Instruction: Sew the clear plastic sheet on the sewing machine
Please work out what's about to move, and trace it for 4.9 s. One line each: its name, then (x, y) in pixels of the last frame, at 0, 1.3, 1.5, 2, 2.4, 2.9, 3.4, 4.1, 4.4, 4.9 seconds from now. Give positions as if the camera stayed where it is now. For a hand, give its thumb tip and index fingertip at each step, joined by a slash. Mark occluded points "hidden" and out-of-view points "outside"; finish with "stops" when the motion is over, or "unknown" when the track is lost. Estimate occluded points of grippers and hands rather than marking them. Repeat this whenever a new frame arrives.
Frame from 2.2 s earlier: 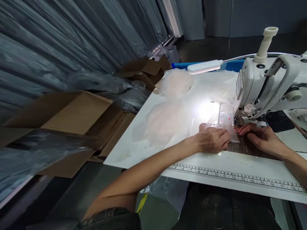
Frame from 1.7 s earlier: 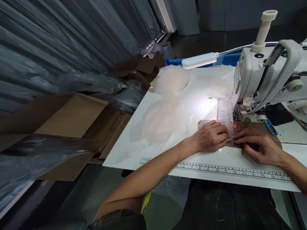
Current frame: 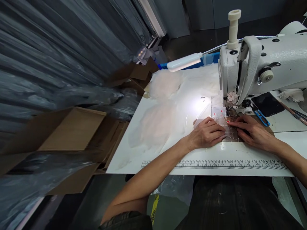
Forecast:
translucent plastic sheet: (218, 128) (217, 127) (217, 127) (216, 128) (217, 128) (218, 127) (218, 119) stops
left hand: (226, 135)/(223, 135) (225, 138)/(221, 125) (224, 138)/(222, 124) (223, 135)/(220, 126) (223, 133)/(223, 121) (227, 135)/(223, 121) (225, 120)/(226, 113) stops
right hand: (239, 129)/(226, 124) (236, 135)/(226, 133) (235, 134)/(226, 133) (235, 134)/(226, 133) (235, 134)/(226, 133) (235, 134)/(226, 133) (233, 127)/(225, 124) stops

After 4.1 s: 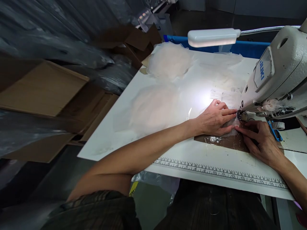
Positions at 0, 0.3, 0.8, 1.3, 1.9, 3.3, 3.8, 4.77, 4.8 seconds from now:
left hand: (234, 126)/(238, 118) (234, 127)/(238, 118) (235, 127)/(236, 118) (236, 127)/(238, 119) (232, 137)/(230, 135) (231, 135)/(229, 136) (230, 138)/(231, 136) (230, 132)/(234, 125) (230, 132)/(235, 124)
right hand: (244, 135)/(234, 128) (245, 135)/(235, 128) (245, 135)/(235, 129) (246, 135)/(235, 129) (246, 136)/(235, 128) (245, 137)/(235, 128) (244, 136)/(236, 128) (242, 131)/(237, 122) (242, 131)/(237, 122)

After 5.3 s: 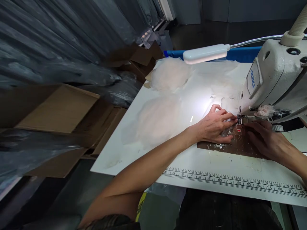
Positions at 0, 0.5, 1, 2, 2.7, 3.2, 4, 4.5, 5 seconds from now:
translucent plastic sheet: (227, 123) (226, 120) (225, 112) (222, 68) hidden hidden hidden hidden hidden
translucent plastic sheet: hidden hidden hidden hidden hidden (151, 127) (212, 146) (217, 140) (256, 204)
left hand: (234, 135)/(236, 124) (233, 135)/(236, 119) (230, 134)/(237, 115) (232, 72)/(229, 75) (227, 113)/(225, 109) (167, 114)/(170, 106) (217, 144)/(218, 144) (216, 137)/(216, 135) (263, 186)/(270, 188)
right hand: (249, 132)/(242, 125) (255, 128)/(255, 127) (259, 127)/(261, 130) (252, 132)/(247, 126) (251, 136)/(244, 125) (252, 138)/(245, 128) (251, 137)/(246, 126) (253, 137)/(245, 127) (264, 165)/(241, 137)

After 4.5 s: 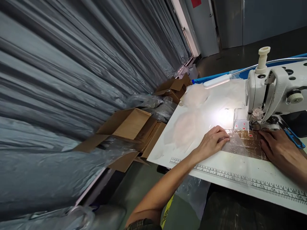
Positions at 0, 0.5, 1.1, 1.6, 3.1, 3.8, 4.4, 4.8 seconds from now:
translucent plastic sheet: (229, 142) (255, 185) (239, 145) (236, 139) (234, 139) (237, 137) stops
left hand: (229, 139)/(229, 138) (261, 171)/(269, 176) (230, 130)/(230, 126) (238, 125)/(237, 127) (246, 140)/(251, 135) (247, 140)/(240, 138) (244, 136)/(245, 138) (245, 137)/(245, 137)
right hand: (262, 139)/(256, 132) (262, 155)/(246, 136) (257, 139)/(253, 137) (248, 138)/(247, 139) (248, 140)/(245, 138) (253, 136)/(245, 130) (255, 137)/(245, 130) (256, 135)/(249, 130)

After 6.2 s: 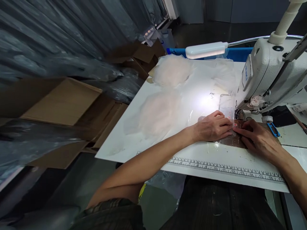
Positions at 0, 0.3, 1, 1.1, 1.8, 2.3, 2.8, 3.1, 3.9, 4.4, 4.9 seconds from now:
translucent plastic sheet: (223, 128) (224, 127) (224, 127) (224, 127) (225, 122) (225, 122) (226, 122) (224, 123) stops
left hand: (231, 132)/(231, 130) (231, 124)/(228, 123) (232, 128)/(232, 121) (232, 128)/(232, 121) (232, 125)/(233, 116) (232, 127)/(234, 117) (232, 126)/(234, 117) (233, 128)/(232, 120) (228, 133)/(229, 130) (228, 133)/(230, 133) (230, 132)/(230, 129)

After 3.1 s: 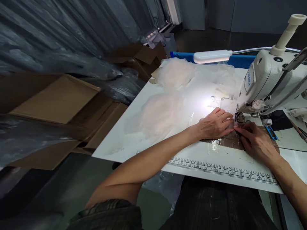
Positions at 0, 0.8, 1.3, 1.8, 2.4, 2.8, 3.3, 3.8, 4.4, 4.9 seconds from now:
translucent plastic sheet: (224, 125) (224, 128) (224, 128) (224, 127) (224, 127) (224, 128) (225, 126) (226, 124) (225, 120) (224, 118)
left hand: (233, 130)/(232, 123) (229, 135)/(229, 132) (229, 135)/(230, 135) (231, 134)/(231, 131) (230, 136)/(227, 134) (229, 135)/(228, 133) (229, 135)/(230, 129) (229, 135)/(229, 125) (230, 134)/(232, 119) (230, 133)/(233, 117)
right hand: (242, 134)/(234, 128) (242, 133)/(235, 128) (243, 133)/(234, 128) (243, 133)/(235, 128) (243, 133)/(234, 127) (242, 133)/(233, 126) (242, 132)/(235, 124) (241, 132)/(235, 123) (249, 116)/(248, 126) (249, 122)/(252, 126)

